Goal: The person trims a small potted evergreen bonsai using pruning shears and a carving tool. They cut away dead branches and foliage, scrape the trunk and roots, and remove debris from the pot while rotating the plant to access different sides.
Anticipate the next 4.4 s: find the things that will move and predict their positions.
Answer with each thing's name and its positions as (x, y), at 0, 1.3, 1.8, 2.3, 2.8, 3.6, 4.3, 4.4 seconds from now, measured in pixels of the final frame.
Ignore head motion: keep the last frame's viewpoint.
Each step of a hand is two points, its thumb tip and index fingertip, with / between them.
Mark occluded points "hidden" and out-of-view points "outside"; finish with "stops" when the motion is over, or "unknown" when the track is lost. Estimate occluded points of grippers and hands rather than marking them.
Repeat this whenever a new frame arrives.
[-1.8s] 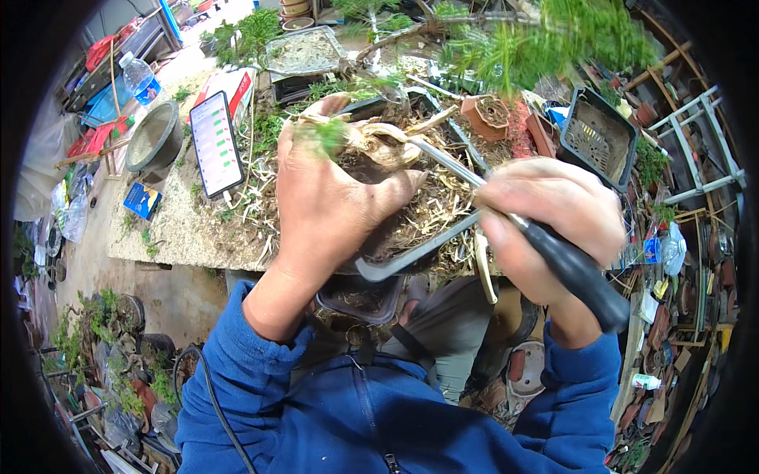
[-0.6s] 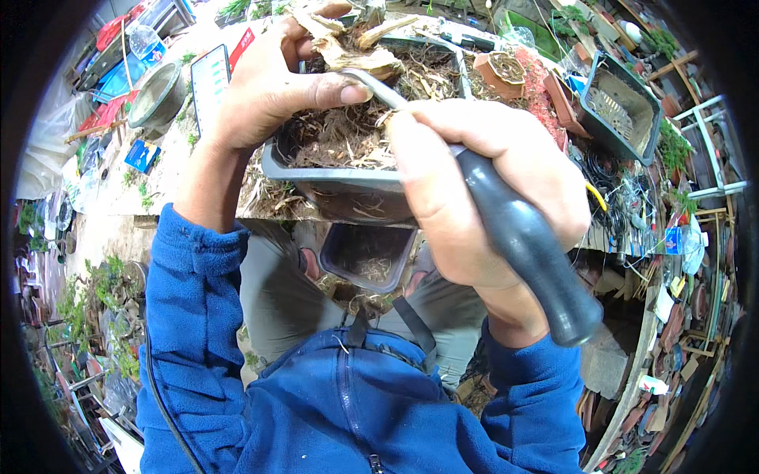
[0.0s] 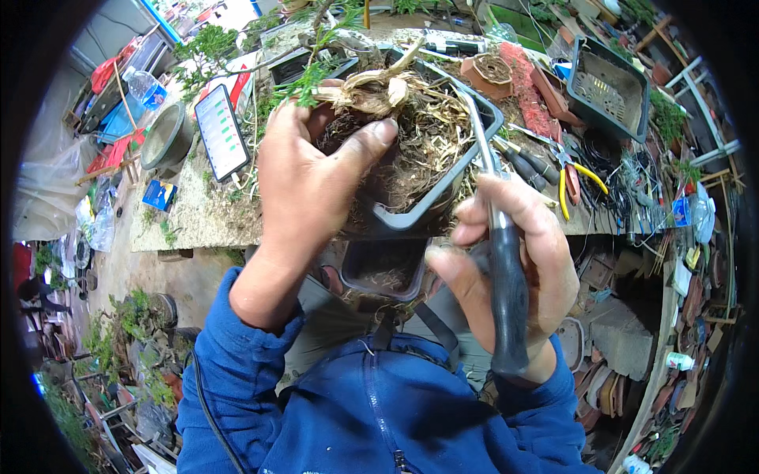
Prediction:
potted evergreen bonsai in a gray square pot: (385, 124) (395, 110) (401, 106) (398, 107) (383, 110) (348, 135) (362, 165) (356, 178)
black-handled metal carving tool: (503, 237) (571, 327) (403, 228) (406, 225) (595, 252) (363, 192) (358, 165) (358, 165)
left hand: (389, 118)/(354, 94) (382, 120)/(357, 76) (375, 118)/(355, 77) (368, 121)/(350, 76) (354, 129)/(352, 80) (288, 159)/(308, 113) (315, 217)/(322, 211) (305, 222)/(313, 214)
right hand: (423, 269)/(502, 175) (626, 171)/(588, 93) (391, 168)/(376, 122) (393, 160)/(367, 133) (636, 239)/(620, 140) (359, 179)/(334, 141) (371, 165)/(370, 210) (364, 159)/(359, 210)

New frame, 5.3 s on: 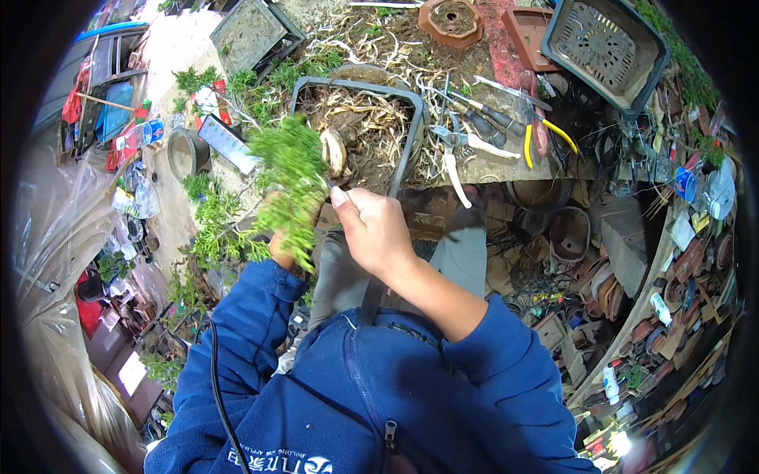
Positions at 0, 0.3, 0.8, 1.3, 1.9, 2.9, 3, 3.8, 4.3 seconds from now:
potted evergreen bonsai in a gray square pot: (344, 148) (337, 148) (329, 149) (332, 149) (331, 150) (322, 149) (324, 146) (336, 135) (338, 139)
black-handled metal carving tool: (331, 187) (326, 183) (318, 192) (323, 194) (328, 199) (338, 249) (349, 257) (309, 160) (330, 174)
left hand: (320, 192)/(320, 181) (318, 189)/(318, 176) (319, 198)/(316, 184) (332, 200)/(326, 182) (332, 195)/(315, 173) (316, 182)/(293, 168) (315, 181)/(291, 164) (315, 151)/(297, 103) (320, 151)/(297, 103)
right hand: (334, 195)/(346, 216) (333, 189)/(347, 208) (317, 193)/(318, 215) (324, 199)/(321, 235) (327, 202)/(326, 231) (340, 228)/(345, 245) (354, 244)/(359, 254) (328, 153)/(349, 131) (347, 181)/(374, 166)

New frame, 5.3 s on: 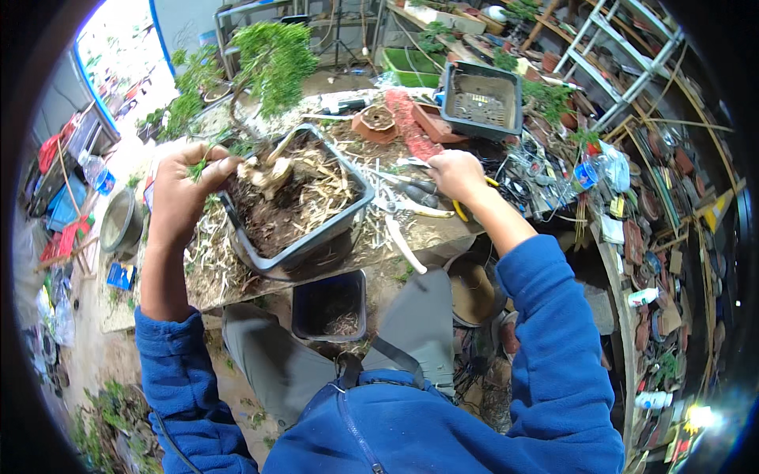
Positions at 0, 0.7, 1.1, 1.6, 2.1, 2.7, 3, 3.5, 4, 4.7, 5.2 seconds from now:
potted evergreen bonsai in a gray square pot: (285, 184) (278, 181) (281, 183) (281, 182) (288, 186) (269, 215) (276, 225) (276, 194) (281, 184) (282, 188) (289, 186)
black-handled metal carving tool: (425, 165) (399, 163) (403, 164) (424, 173) stops
silver and black butane torch: (344, 107) (344, 107) (344, 107) (344, 107) (345, 105) (362, 63) (425, 91) (372, 147) (328, 155) (331, 139) (307, 113)
left hand: (232, 160)/(232, 161) (188, 159)/(198, 155) (227, 162)/(223, 160) (222, 154)/(213, 172) (228, 194)/(220, 182) (221, 221)/(213, 207) (216, 229)/(210, 214) (229, 199)/(227, 179) (235, 190)/(235, 172) (234, 191)/(234, 173) (242, 200)/(240, 180)
right hand: (433, 173)/(436, 171) (410, 170)/(411, 173) (405, 172)/(402, 159) (437, 278)/(434, 265) (357, 111)/(351, 104) (362, 77)/(369, 62) (440, 77)/(423, 79) (387, 123)/(354, 139) (330, 120)/(301, 132) (327, 116)/(303, 130) (316, 99)/(297, 92)

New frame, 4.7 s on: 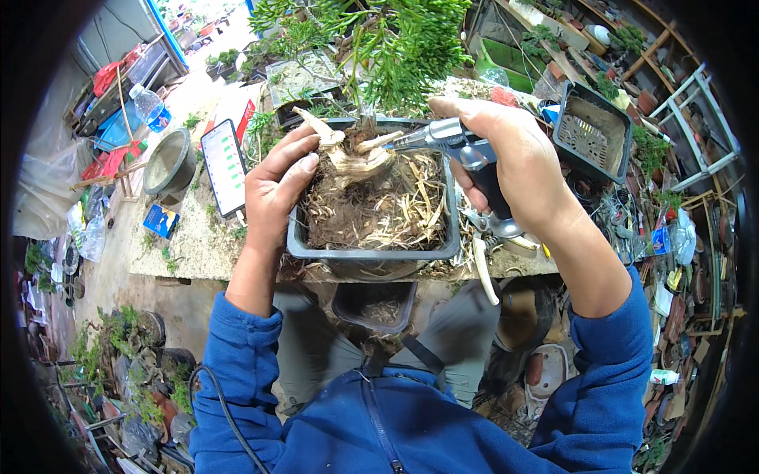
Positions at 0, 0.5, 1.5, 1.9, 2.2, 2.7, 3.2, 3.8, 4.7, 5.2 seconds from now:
potted evergreen bonsai in a gray square pot: (370, 172) (381, 174) (383, 175) (384, 173) (384, 174) (358, 165) (380, 181) (382, 178) (395, 182) (436, 181)
silver and black butane torch: (468, 152) (476, 123) (413, 146) (419, 169) (433, 174) (509, 197) (454, 99) (474, 104) (559, 162) (557, 263)
left hand: (312, 162)/(315, 141) (321, 177)/(322, 152) (326, 182)/(325, 154) (327, 182)/(323, 156) (339, 194)/(329, 161) (399, 219)/(385, 168) (343, 66)/(346, 72) (355, 67)/(355, 65) (373, 114)/(364, 104) (408, 142)/(408, 136)
right hand: (462, 117)/(419, 118) (470, 98)/(440, 76) (436, 144)/(414, 109) (436, 153)/(423, 137) (454, 147)/(431, 130) (534, 136)/(489, 120) (477, 78)/(460, 66) (512, 104)/(469, 78) (565, 128)/(550, 138) (574, 231)/(539, 244)

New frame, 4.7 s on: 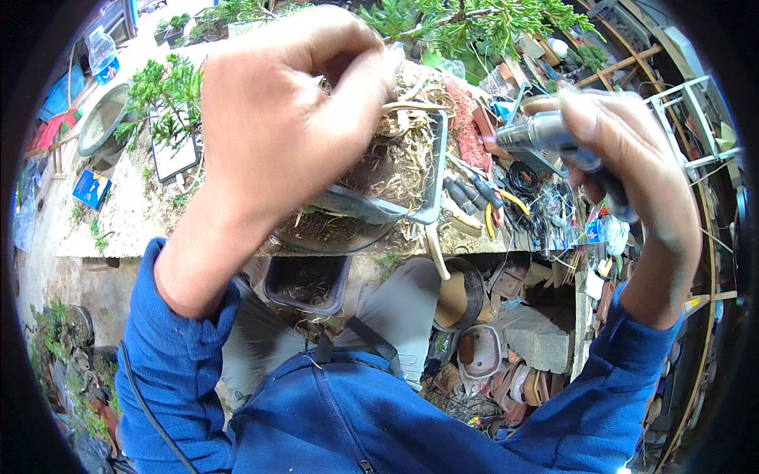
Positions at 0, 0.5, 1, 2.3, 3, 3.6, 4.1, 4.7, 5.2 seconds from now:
potted evergreen bonsai in a gray square pot: (394, 140) (422, 148) (409, 144) (397, 140) (394, 137) (385, 143) (386, 143) (377, 150) (376, 151)
silver and black butane torch: (567, 142) (515, 237) (500, 249) (478, 67) (470, 77) (495, 137) (485, 155) (447, 158) (454, 175)
left hand: (388, 68)/(377, 56) (401, 105)/(402, 99) (372, 108)/(389, 96) (369, 51)/(351, 46) (371, 54)/(344, 44) (368, 60)/(339, 43) (365, 70)/(333, 57) (354, 73)/(336, 54) (384, 55)/(365, 58)
right hand: (569, 118)/(535, 125) (532, 211)/(493, 222) (517, 225)/(484, 243) (492, 78)/(492, 67) (489, 69)/(495, 80) (504, 122)/(493, 128) (503, 127)/(458, 108) (458, 170)/(439, 140) (463, 184)/(449, 135)

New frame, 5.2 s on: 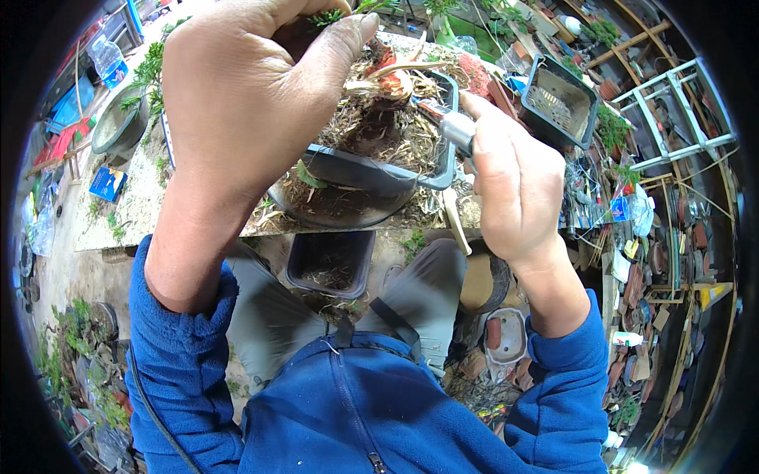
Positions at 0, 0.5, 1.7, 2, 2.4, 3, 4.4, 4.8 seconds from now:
potted evergreen bonsai in a gray square pot: (374, 109) (375, 107) (372, 95) (367, 90) (365, 87) (348, 88) stops
silver and black butane torch: (460, 133) (458, 150) (490, 117) (473, 83) (451, 74) (412, 132) (411, 113) (399, 111)
left hand: (371, 17)/(352, 21) (326, 105)/(308, 61) (334, 152)/(333, 119) (345, 156)/(344, 123) (357, 170)/(354, 135) (366, 159)/(372, 139) (320, 152)/(320, 120) (324, 142)/(323, 116)
right hand: (469, 139)/(453, 94) (483, 152)/(477, 113) (500, 96)/(467, 84) (477, 88)/(484, 73) (475, 80)/(477, 68) (399, 165)/(429, 119) (385, 130)/(427, 92) (378, 129)/(422, 94)

